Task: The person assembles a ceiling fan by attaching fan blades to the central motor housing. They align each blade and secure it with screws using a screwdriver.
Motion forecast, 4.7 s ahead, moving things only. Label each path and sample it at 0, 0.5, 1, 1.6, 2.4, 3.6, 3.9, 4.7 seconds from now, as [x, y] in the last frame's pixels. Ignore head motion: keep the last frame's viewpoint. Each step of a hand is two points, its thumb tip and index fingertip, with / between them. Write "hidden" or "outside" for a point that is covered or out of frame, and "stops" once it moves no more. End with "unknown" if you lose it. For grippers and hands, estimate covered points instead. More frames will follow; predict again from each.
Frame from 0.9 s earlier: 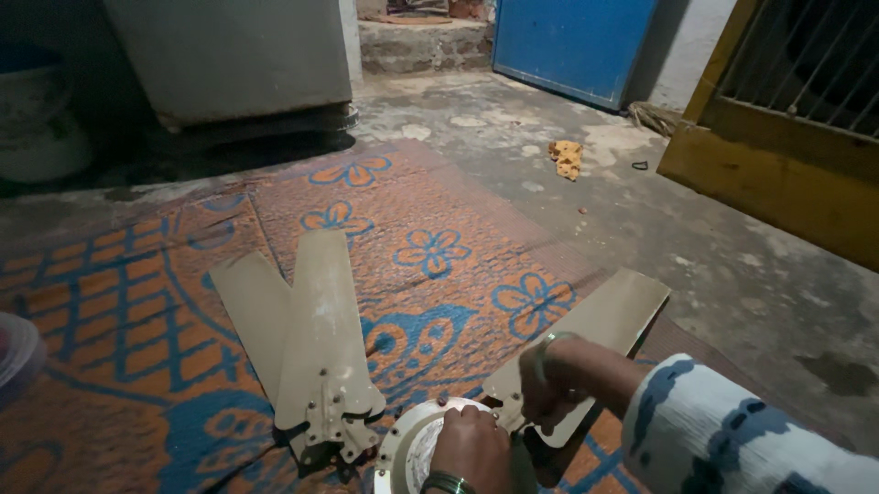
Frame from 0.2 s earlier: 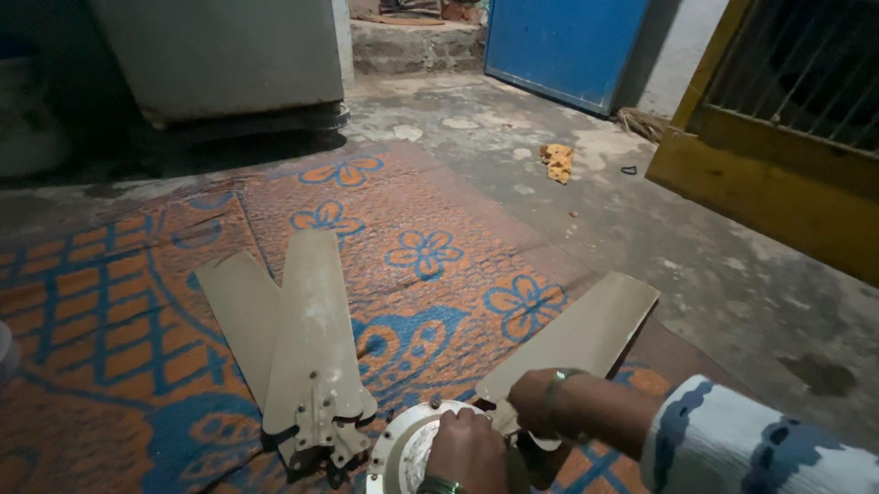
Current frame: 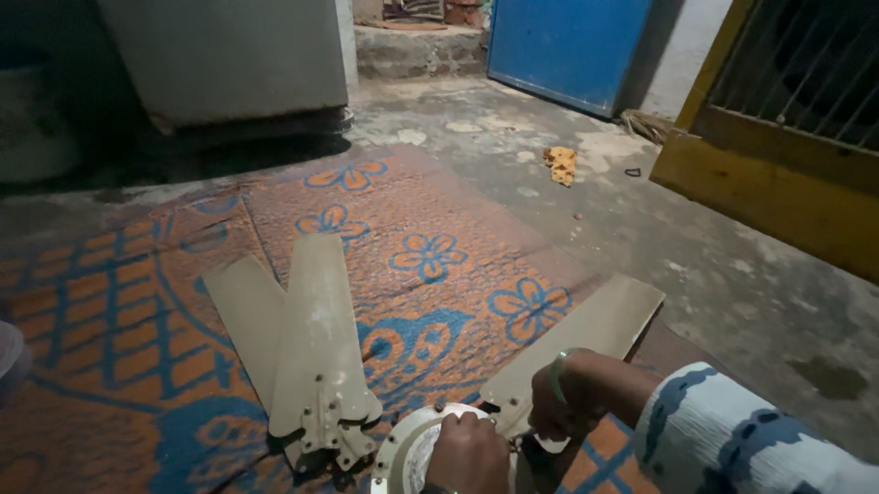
ceiling fan motor housing with attached blade: [442, 457] [440, 455] [439, 453] [439, 450] [442, 454] [478, 463] [465, 459] [466, 476]
small metal wrench: [526, 435] [522, 436] [517, 436] hidden hidden [584, 397] [588, 400] [599, 465]
left hand: [501, 454]/[487, 452] [498, 457]/[482, 451] [498, 456]/[488, 445] [503, 455]/[493, 442] [500, 458]/[491, 438] [489, 444]/[480, 380] [477, 453]/[449, 402] [492, 455]/[460, 407]
right hand: [545, 442]/[566, 444] [539, 442]/[537, 431] [556, 441]/[556, 427] [537, 454]/[541, 427] [543, 473]/[535, 423] [563, 407]/[566, 417] [559, 409]/[567, 418] [581, 475]/[588, 485]

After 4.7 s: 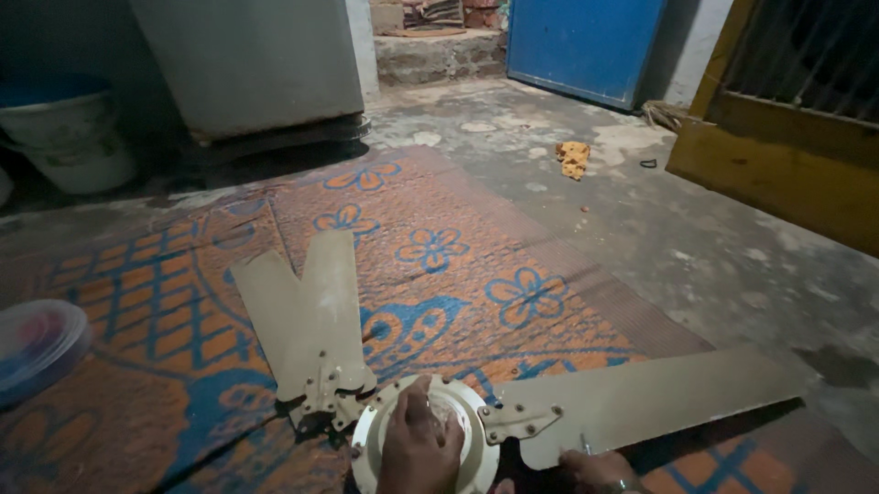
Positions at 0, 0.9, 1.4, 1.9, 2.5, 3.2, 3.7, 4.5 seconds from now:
small metal wrench: [584, 446] [516, 417] [505, 404] [497, 404] stops
left hand: [451, 419]/[424, 377] [489, 439]/[402, 401] [490, 437]/[399, 401] [490, 441]/[398, 403] [492, 441]/[399, 404] [489, 438]/[399, 397] [487, 450]/[402, 399] [447, 440]/[407, 387]
right hand: [565, 454]/[574, 465] [534, 415]/[518, 400] [520, 400]/[516, 400] [520, 404]/[510, 401] [522, 407]/[510, 403] [503, 389]/[505, 392] [505, 401]/[516, 396] [511, 408]/[508, 403]

